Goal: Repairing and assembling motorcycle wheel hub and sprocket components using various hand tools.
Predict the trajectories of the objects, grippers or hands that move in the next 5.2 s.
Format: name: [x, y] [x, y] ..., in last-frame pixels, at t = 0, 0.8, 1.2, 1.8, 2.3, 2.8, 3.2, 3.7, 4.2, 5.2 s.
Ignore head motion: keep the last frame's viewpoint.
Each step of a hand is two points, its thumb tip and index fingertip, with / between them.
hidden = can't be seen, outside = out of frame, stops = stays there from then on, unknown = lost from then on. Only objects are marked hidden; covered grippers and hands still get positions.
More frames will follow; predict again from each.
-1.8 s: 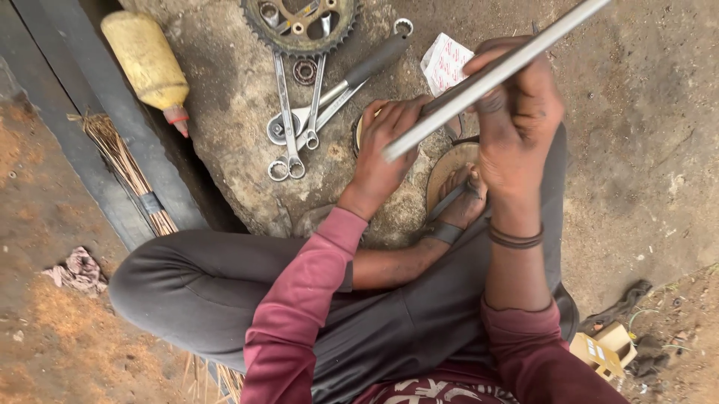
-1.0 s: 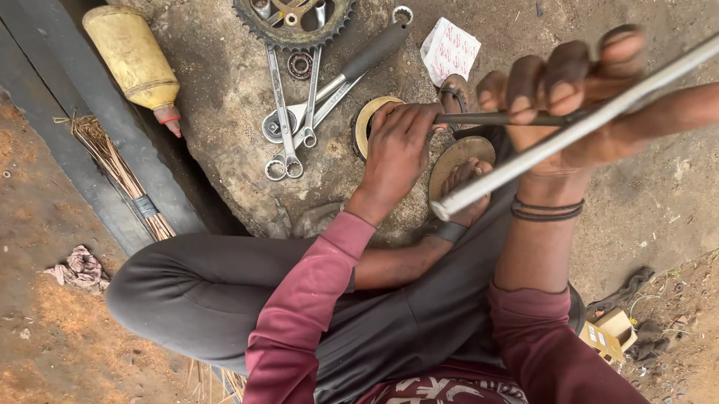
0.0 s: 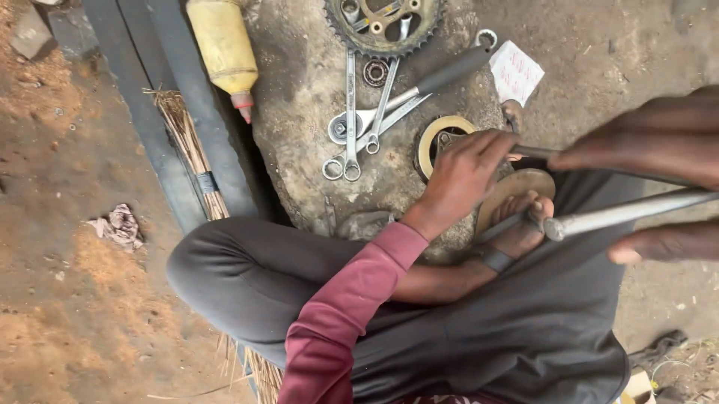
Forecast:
T-handle socket wrench: [607, 185] [508, 99] [591, 48] [621, 75] [581, 151] [582, 139] [601, 141] [632, 128] [644, 133] [633, 121]
left hand: [509, 166]/[512, 136] [471, 155]/[475, 135] [509, 137]/[524, 113] [501, 157]/[529, 126] [502, 161]/[535, 129] [527, 167]/[541, 123] [513, 164]/[539, 127] [526, 150]/[547, 128] [524, 158]/[554, 124] [537, 138]/[549, 113]

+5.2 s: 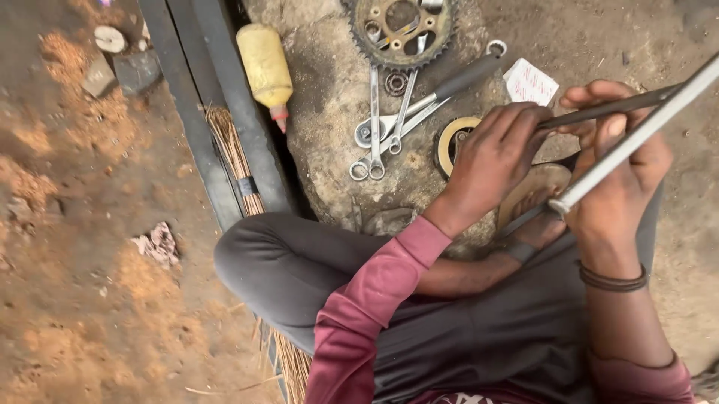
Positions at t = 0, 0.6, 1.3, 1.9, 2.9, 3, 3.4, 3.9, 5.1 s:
T-handle socket wrench: [618, 108] [591, 104] [600, 100] [590, 110] [595, 126] [592, 122] [597, 114] [596, 113] [587, 124]
left hand: [537, 138]/[542, 113] [510, 137]/[531, 108] [520, 135]/[523, 111] [515, 138]/[514, 117] [511, 141]/[518, 119] [513, 142]/[517, 120] [517, 143]/[521, 118] [514, 141]/[518, 117] [493, 138]/[523, 111]
right hand: [613, 121]/[603, 94] [582, 111]/[597, 98] [565, 108]/[590, 91] [571, 112]/[605, 105] [569, 137]/[567, 122] [569, 132]/[569, 125] [571, 115]/[578, 110] [575, 112]/[578, 118] [561, 130]/[577, 114]

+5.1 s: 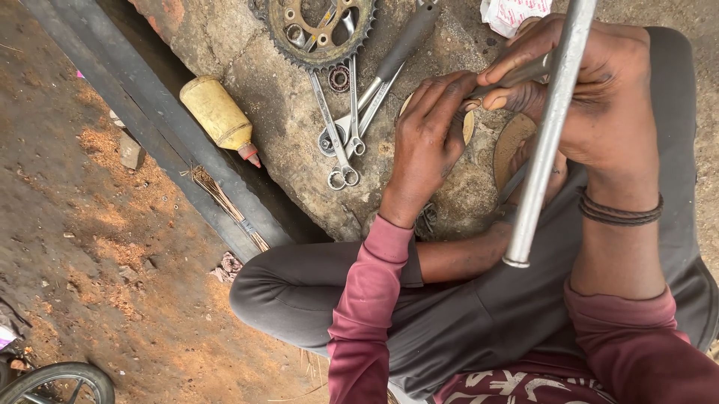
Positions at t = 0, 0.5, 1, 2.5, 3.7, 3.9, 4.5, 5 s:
T-handle socket wrench: [539, 67] [541, 74] [518, 64] [526, 64] [555, 49] [560, 49] [548, 56] [572, 52]
round clutch hub with cream rim: [458, 123] [458, 123] [458, 123] [453, 89] [455, 82] stops
left hand: [457, 111]/[472, 73] [460, 106]/[466, 74] [473, 89]/[466, 66] [469, 131]/[457, 62] [495, 92]/[493, 67] [487, 92]/[498, 59] [501, 91]/[505, 65] [496, 96]/[499, 62]
right hand: [484, 98]/[499, 73] [497, 100]/[492, 74] [479, 56]/[481, 47] [588, 35]/[557, 56] [654, 37]/[597, 43] [656, 33]/[600, 44] [668, 21]/[606, 50] [665, 15]/[610, 36]

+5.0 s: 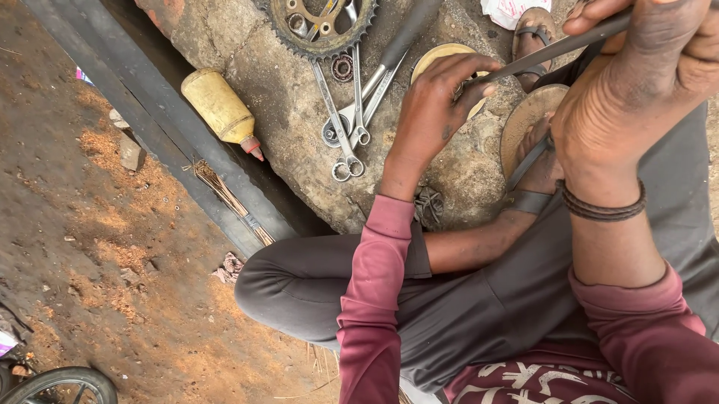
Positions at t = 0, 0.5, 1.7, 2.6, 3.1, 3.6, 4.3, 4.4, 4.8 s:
T-handle socket wrench: [567, 45] [565, 53] [557, 65] [550, 58] [568, 51] [557, 59] [543, 69] [543, 72] [530, 83]
round clutch hub with cream rim: [452, 79] [453, 83] [454, 87] [456, 91] [452, 100] stops
left hand: [492, 91]/[495, 58] [456, 119]/[444, 40] [452, 115]/[435, 48] [461, 112]/[448, 58] [425, 105]/[449, 61] [431, 114]/[451, 77] [432, 127]/[457, 103] [434, 128]/[456, 107] [437, 128]/[450, 105]
right hand: [661, 4]/[605, 28] [648, 21]/[611, 18] [609, 22]/[601, 6] [624, 29]/outside [718, 42]/[686, 22] unknown

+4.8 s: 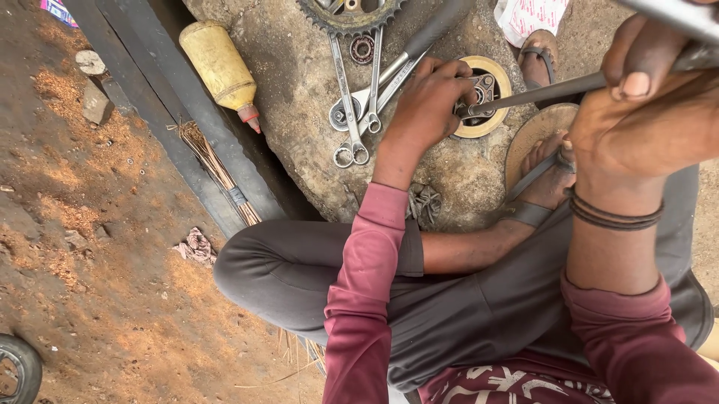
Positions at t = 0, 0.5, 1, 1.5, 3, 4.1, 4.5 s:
T-handle socket wrench: [579, 85] [575, 85] [579, 79] [585, 80] [582, 81] [612, 44] [593, 47]
round clutch hub with cream rim: [475, 97] [469, 97] [474, 93] [473, 91] [478, 95] [492, 98] [486, 102]
left hand: [451, 120]/[469, 97] [455, 120]/[472, 74] [472, 116]/[468, 57] [476, 116]/[470, 65] [480, 121]/[475, 69] [477, 125]/[495, 62] [478, 129]/[489, 73]
right hand: outside/[671, 28] outside/[691, 63] outside/[628, 37] [709, 48]/outside outside outside outside

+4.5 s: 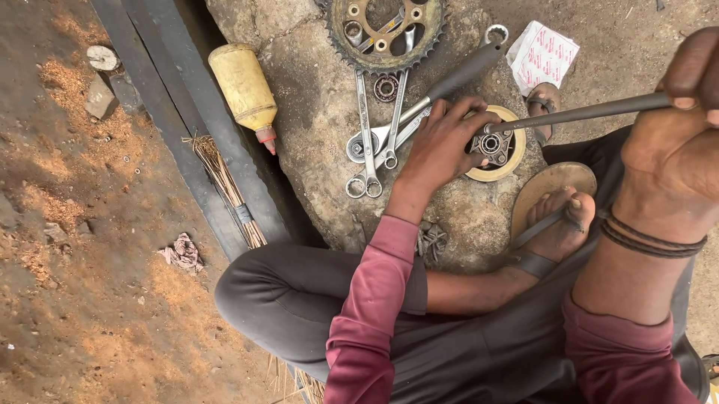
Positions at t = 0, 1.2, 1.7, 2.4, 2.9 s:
T-handle socket wrench: [595, 110] [598, 96] [595, 103] [598, 105] [605, 94]
left hand: [479, 167]/[495, 118] [484, 168]/[488, 107] [488, 164]/[488, 108] [485, 166]/[483, 113] [484, 164]/[482, 112]
right hand: outside/[711, 125] outside/[717, 81] outside/[707, 98] outside/[713, 93] outside/[699, 71]

